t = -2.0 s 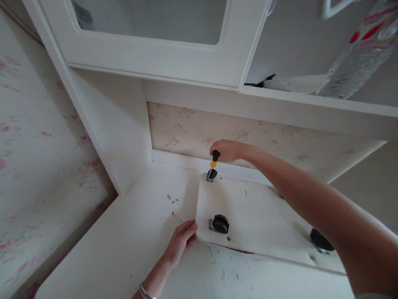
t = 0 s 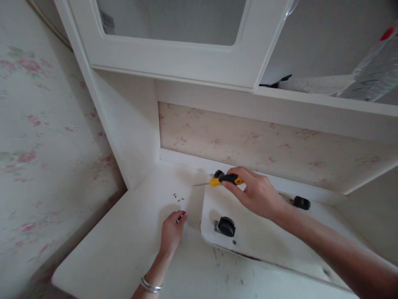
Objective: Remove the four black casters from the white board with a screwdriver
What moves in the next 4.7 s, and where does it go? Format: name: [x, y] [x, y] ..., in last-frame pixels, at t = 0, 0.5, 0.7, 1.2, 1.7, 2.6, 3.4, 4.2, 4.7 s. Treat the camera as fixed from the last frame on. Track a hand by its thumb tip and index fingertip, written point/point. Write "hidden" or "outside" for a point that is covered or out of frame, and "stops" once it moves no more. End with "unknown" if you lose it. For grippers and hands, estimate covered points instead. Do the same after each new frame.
yellow and black screwdriver: [218, 181] [223, 161] [218, 161] [214, 162] [213, 163] [216, 163] [211, 166] [213, 165] [214, 164]
left hand: [188, 214]/[187, 214] [189, 215]/[190, 215] [199, 223]/[198, 238] stops
right hand: [227, 183]/[226, 176] [223, 148]/[226, 143] [216, 152]/[218, 146] [211, 155]/[211, 148] [211, 156]/[210, 149] [212, 152]/[217, 150] [206, 160]/[204, 156] [211, 157]/[207, 155] [209, 157]/[211, 153]

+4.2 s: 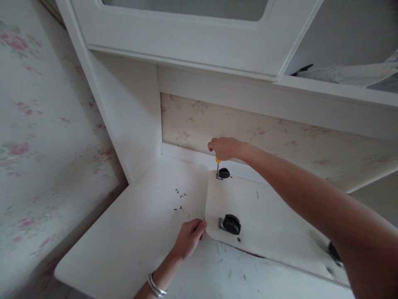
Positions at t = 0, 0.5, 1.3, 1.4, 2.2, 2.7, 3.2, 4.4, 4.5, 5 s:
yellow and black screwdriver: [218, 161] [219, 160] [218, 160] [220, 160] [220, 160] [218, 161] [217, 158] [216, 235] [216, 235] [242, 237]
small dark screw: hidden hidden hidden hidden hidden hidden [208, 173] [185, 211] [186, 211] [187, 208]
left hand: [206, 221]/[202, 237] [205, 221]/[202, 237] [205, 221]/[201, 237] [205, 221]/[201, 237] [206, 221]/[202, 237] [206, 221]/[201, 237] [202, 219]/[200, 235] [184, 210]/[187, 209] [184, 208]/[187, 207] [190, 210]/[190, 209]
right hand: [217, 153]/[212, 151] [215, 152]/[217, 149] [212, 151]/[214, 147] [214, 149]/[215, 147] [213, 151]/[215, 147] [218, 154]/[214, 151] [224, 153]/[216, 152] [230, 243]/[224, 233] [229, 243]/[224, 233] [263, 254]/[258, 241]

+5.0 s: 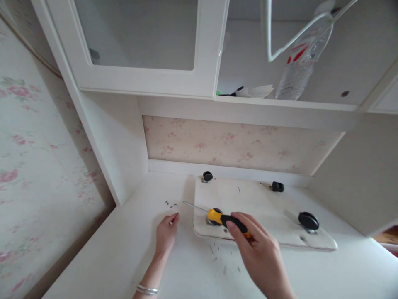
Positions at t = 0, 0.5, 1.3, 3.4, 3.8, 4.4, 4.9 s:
yellow and black screwdriver: [217, 217] [227, 179] [223, 174] hidden [213, 163] stops
right hand: [232, 224]/[229, 217] [234, 177]/[233, 175] [229, 170]/[228, 171] unknown

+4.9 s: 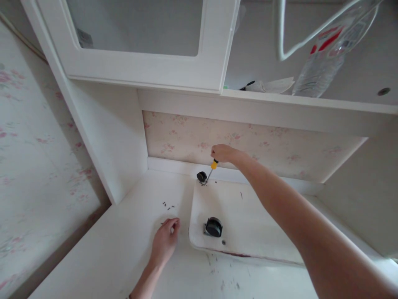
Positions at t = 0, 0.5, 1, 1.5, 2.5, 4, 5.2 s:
left hand: [179, 223]/[182, 223] [195, 231]/[197, 222] [196, 230]/[198, 221] [195, 231]/[199, 220] [195, 231]/[200, 222] stops
right hand: [214, 158]/[213, 158] [208, 153]/[214, 152] [210, 154]/[212, 152] [214, 158]/[216, 154] [215, 159]/[211, 153] [217, 163]/[213, 157] [218, 167]/[221, 166]

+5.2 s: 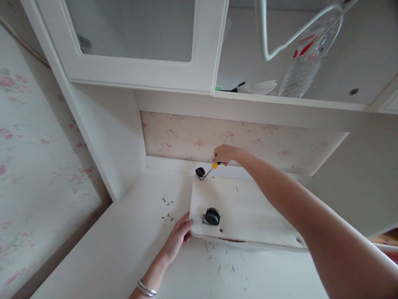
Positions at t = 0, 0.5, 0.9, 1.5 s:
yellow and black screwdriver: [215, 165] [220, 169] [227, 169] [234, 184]
black caster wheel: [211, 217] [212, 217] [214, 215] [164, 193]
left hand: [192, 221]/[196, 215] [206, 227]/[205, 218] [210, 221]/[210, 218] [162, 198]/[160, 196]
right hand: [213, 163]/[217, 162] [228, 168]/[219, 169] [235, 171]/[228, 171] [240, 186]/[237, 186]

